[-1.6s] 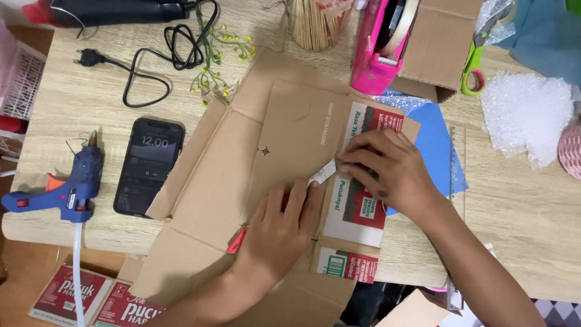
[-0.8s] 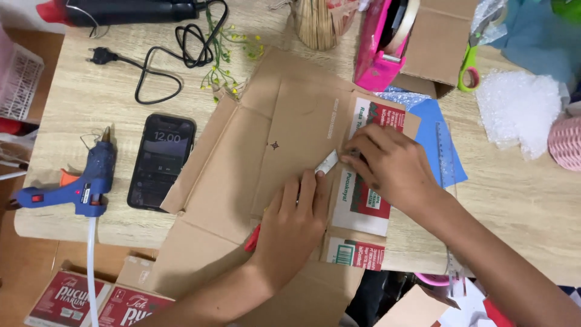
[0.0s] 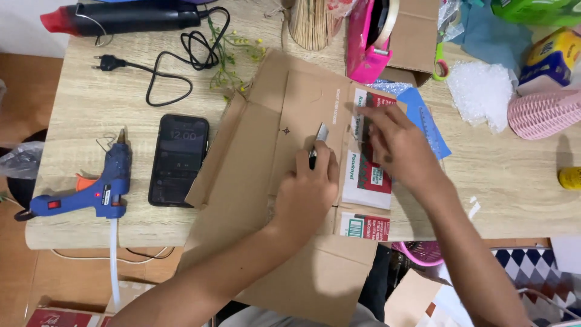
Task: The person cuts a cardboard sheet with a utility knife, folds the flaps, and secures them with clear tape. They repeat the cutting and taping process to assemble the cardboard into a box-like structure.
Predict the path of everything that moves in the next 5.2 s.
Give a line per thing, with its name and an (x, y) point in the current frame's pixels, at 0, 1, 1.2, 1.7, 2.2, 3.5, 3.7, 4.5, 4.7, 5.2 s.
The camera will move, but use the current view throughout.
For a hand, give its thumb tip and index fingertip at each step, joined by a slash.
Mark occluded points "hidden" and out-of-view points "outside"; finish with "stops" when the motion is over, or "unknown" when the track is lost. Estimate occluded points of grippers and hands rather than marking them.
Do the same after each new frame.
peeled scrap of packing tape: (356, 127) (367, 140) (359, 138) (416, 163) (461, 245) outside outside hidden hidden hidden
left hand: (316, 166)/(325, 154) (314, 169)/(327, 154) (315, 169)/(327, 154) (314, 169)/(326, 151) (379, 172)/(380, 163) outside outside outside outside outside
right hand: (370, 132)/(360, 126) (369, 150)/(373, 144) (367, 142)/(369, 137) (432, 168)/(424, 166) (466, 252)/(477, 248) outside outside (498, 300)/(492, 318) (515, 298)/(510, 302) (497, 282)/(484, 285)

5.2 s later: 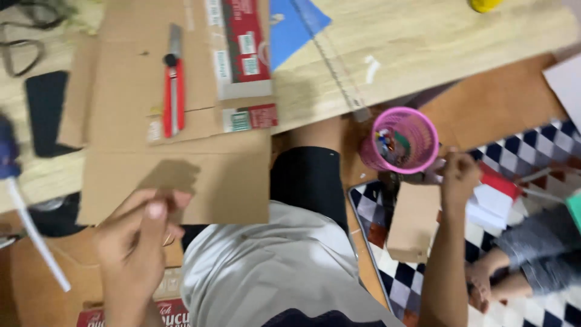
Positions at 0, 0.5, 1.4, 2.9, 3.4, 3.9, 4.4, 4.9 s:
red utility knife: (173, 84) (157, 84) (152, 194) (155, 200) (156, 194) (155, 188) (156, 189) (147, 191)
cardboard piece with red printed label: (209, 64) (209, 64) (207, 52) (218, 55) (218, 52) (218, 50) (210, 48) (209, 48)
left hand: (159, 197)/(184, 208) (159, 78)/(154, 53) (157, 187)/(150, 165) (166, 190)/(158, 169) (166, 179)/(158, 163) (158, 179)/(147, 163) (168, 178)/(157, 160) (157, 180)/(151, 162)
right hand: (453, 151)/(442, 160) (214, 134)/(202, 101) (178, 135)/(173, 123) (179, 139)/(174, 131) (174, 135)/(168, 127) (175, 133)/(167, 126) (172, 132)/(164, 126) (172, 133)/(168, 129)

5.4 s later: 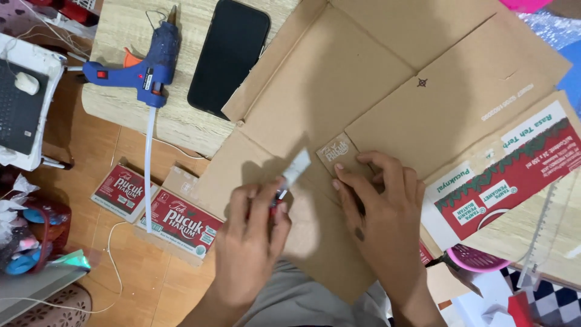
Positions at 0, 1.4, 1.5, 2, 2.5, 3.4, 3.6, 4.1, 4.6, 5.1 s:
red utility knife: (271, 205) (281, 214) (282, 214) (284, 204) (284, 199) (171, 286) (220, 236) (296, 95) (303, 96) (303, 96)
cardboard piece with red printed label: (461, 138) (436, 140) (438, 140) (435, 147) (434, 159) (432, 212) (432, 212) (432, 212) (461, 215) (474, 177)
clear plastic ruler: (545, 218) (545, 218) (545, 218) (545, 218) (545, 218) (545, 218) (545, 218) (543, 202) outside outside
small scrap of clear packing tape: (333, 150) (301, 143) (304, 137) (302, 146) (499, 132) hidden hidden hidden hidden hidden
left hand: (281, 207)/(282, 183) (300, 213)/(324, 184) (302, 213)/(325, 184) (313, 197)/(323, 166) (316, 202)/(326, 160) outside/(154, 291) (222, 286)/(222, 258) (318, 118)/(335, 92) (390, 218)/(417, 183) (391, 142)/(407, 130)
right hand: (339, 181)/(337, 173) (326, 140)/(329, 143) (326, 132)/(331, 136) (328, 149)/(320, 139) (510, 145)/(505, 138) (501, 264)/(516, 260) outside (536, 317)/(529, 310) outside outside

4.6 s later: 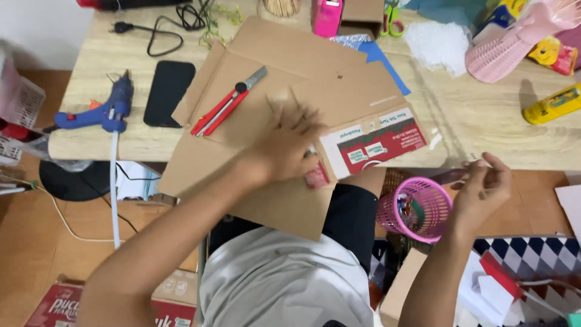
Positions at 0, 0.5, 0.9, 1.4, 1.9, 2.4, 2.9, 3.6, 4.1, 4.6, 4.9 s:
cardboard piece with red printed label: (350, 127) (348, 110) (344, 100) (346, 94) (348, 98) (349, 103) (346, 107) (341, 115) stops
clear plastic ruler: (442, 114) (472, 94) (452, 99) stops
long strip of clear tape: hidden hidden hidden hidden hidden hidden hidden (339, 0) (339, 6) (326, 51) (324, 46)
left hand: (315, 155)/(323, 130) (297, 112)/(304, 104) (293, 115)/(300, 87) (302, 106)/(304, 79) (303, 108)/(303, 79) (302, 108)/(303, 79) (303, 106)/(302, 75) outside/(328, 12) (342, 16)/(330, 32) (321, 68)/(314, 82) (318, 71)/(316, 81)
right hand: (482, 164)/(483, 157) (460, 132)/(484, 124) (378, 99)/(386, 70) (303, 132)/(313, 80) (300, 131)/(315, 73) (304, 130)/(316, 75) (303, 130)/(316, 73) (337, 10)/(336, 13) (335, 8)/(335, 13) (341, 21)/(344, 9) (336, 11)/(346, 13)

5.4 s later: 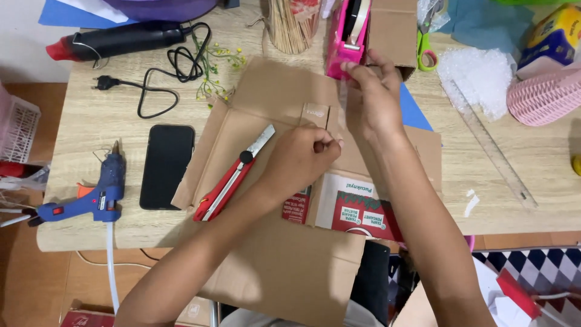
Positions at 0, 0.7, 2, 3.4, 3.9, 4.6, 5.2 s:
cardboard piece with red printed label: (361, 177) (338, 224) (336, 208) (326, 205) (347, 257) outside outside
long strip of clear tape: (343, 107) (317, 173) (305, 163) (282, 200) (283, 227) outside outside
left hand: (339, 145)/(328, 160) (291, 219)/(286, 219) (293, 191)/(289, 165) (274, 220)/(264, 192) (305, 253)/(281, 233) outside outside
right hand: (348, 64)/(366, 50) (344, 138)/(354, 107) (330, 120)/(327, 92) (326, 179)/(308, 137) (337, 199)/(333, 185) outside/(374, 303) outside/(566, 305)

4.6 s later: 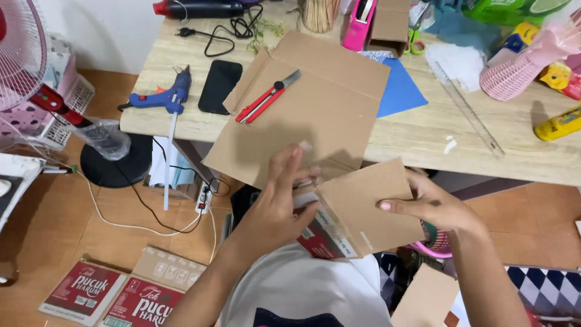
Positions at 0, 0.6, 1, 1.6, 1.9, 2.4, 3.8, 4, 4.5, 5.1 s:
cardboard piece with red printed label: (359, 211) (459, 145) (406, 108) (369, 121) stops
long strip of clear tape: (313, 171) (392, 67) (352, 127) (324, 168) (328, 182) (329, 172) (330, 103) (328, 105) (325, 105) (321, 99)
left hand: (317, 205)/(303, 152) (349, 122)/(373, 86) (309, 136)/(277, 70) (332, 195)/(310, 137) (334, 191)/(298, 132) (332, 192)/(298, 133) (324, 136)/(322, 112) (325, 122)/(312, 100) (311, 118)/(308, 111) (308, 118)/(308, 117)
right hand: (383, 208)/(368, 182) (480, 150)/(484, 111) (368, 152)/(368, 151) (353, 201)/(355, 176) (332, 218)/(346, 191) (359, 205)/(360, 207) (340, 67)/(344, 56) (341, 73)/(348, 61) (344, 85)/(346, 65) (336, 78)/(338, 64)

